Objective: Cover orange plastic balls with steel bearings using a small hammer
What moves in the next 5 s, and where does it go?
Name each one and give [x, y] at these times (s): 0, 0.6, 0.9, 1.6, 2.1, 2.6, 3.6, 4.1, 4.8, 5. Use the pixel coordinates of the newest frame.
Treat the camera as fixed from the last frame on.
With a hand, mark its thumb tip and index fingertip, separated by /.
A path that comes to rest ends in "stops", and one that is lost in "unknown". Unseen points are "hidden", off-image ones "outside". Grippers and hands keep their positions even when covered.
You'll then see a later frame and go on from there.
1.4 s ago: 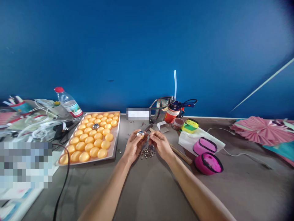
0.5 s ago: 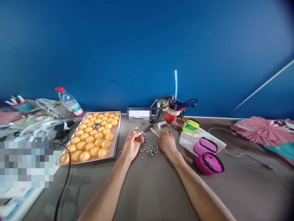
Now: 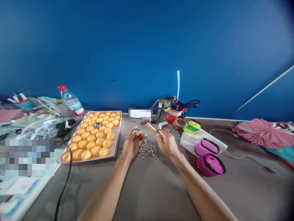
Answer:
orange ball studded with steel bearings: [137, 132] [137, 132] [138, 131] [140, 131] [141, 131] [141, 132] [147, 135] stops
small hammer with wooden handle: [154, 130] [153, 133] [157, 132] stops
left hand: [136, 131]/[136, 127] [137, 131]/[136, 127] [136, 131]/[136, 127] [138, 132]/[138, 129] [138, 132]/[139, 129] [139, 133]/[139, 130] [146, 138]/[145, 132] [146, 139]/[146, 133] stops
right hand: [159, 134]/[156, 137] [158, 136]/[156, 139] [161, 136]/[161, 136] [157, 142]/[152, 142] [159, 144]/[154, 145] [158, 143]/[154, 144] [152, 137]/[151, 138] [152, 137]/[151, 137] [151, 137]/[153, 137] [153, 136]/[154, 137]

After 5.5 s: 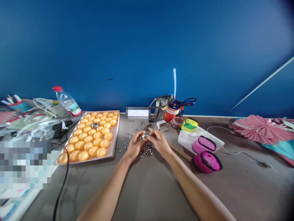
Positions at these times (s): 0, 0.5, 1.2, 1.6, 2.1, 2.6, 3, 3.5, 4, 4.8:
orange ball studded with steel bearings: [145, 136] [141, 133] [137, 132] [135, 132] [134, 130] [135, 131] [136, 131] [137, 131] [135, 131] [139, 132]
small hammer with wooden handle: [156, 133] [156, 133] [154, 131] [146, 132] [148, 131] [155, 132] stops
left hand: [146, 139]/[145, 134] [138, 132]/[139, 130] [136, 131]/[136, 127] [135, 131]/[133, 128] [133, 130]/[133, 127] [132, 130]/[133, 126] [135, 132]/[135, 128] [134, 132]/[135, 129] [132, 131]/[133, 126] [138, 134]/[138, 128]
right hand: [148, 136]/[151, 137] [157, 134]/[154, 133] [159, 134]/[159, 136] [152, 135]/[151, 139] [154, 133]/[153, 137] [159, 135]/[160, 135] [158, 135]/[156, 132] [150, 141]/[147, 138] [149, 141]/[144, 140] [150, 134]/[151, 135]

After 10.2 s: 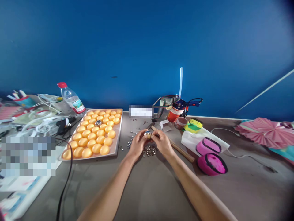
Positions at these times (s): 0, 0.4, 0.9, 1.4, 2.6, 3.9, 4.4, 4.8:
orange ball studded with steel bearings: [147, 135] [145, 132] [143, 132] [139, 130] [138, 128] [145, 132] stops
left hand: [147, 135]/[147, 131] [145, 134]/[144, 128] [146, 134]/[143, 128] [137, 129]/[137, 124] [138, 129]/[136, 126] [145, 134]/[144, 129] stops
right hand: [152, 136]/[153, 136] [159, 132]/[157, 132] [163, 136]/[161, 132] [163, 134]/[160, 131] [163, 134]/[163, 133] [155, 132]/[154, 133] [151, 135]/[151, 137] [151, 136]/[150, 138]

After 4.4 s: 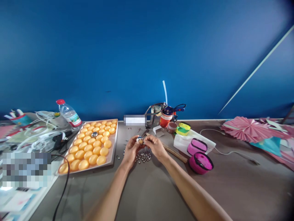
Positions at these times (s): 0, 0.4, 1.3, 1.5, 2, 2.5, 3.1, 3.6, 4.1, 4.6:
right hand: [145, 141]/[145, 143] [144, 142]/[144, 144] [144, 142]/[145, 145] [144, 142]/[145, 144] [145, 141]/[146, 144] [144, 143]/[144, 144] [144, 143]/[147, 144] [149, 139]/[149, 140] [149, 146]/[144, 144] [148, 149]/[144, 149]

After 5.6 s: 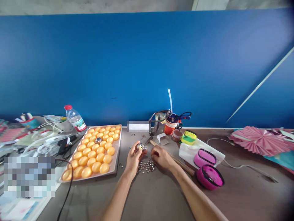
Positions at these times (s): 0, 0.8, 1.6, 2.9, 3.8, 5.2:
left hand: [142, 149]/[140, 142] [144, 149]/[142, 143] [147, 151]/[144, 144] [144, 150]/[142, 144] [144, 150]/[142, 144] [147, 152]/[144, 145]
right hand: [155, 156]/[152, 157] [150, 151]/[149, 150] [149, 152]/[148, 153] [153, 148]/[153, 149] [156, 162]/[153, 164] [151, 150]/[149, 151]

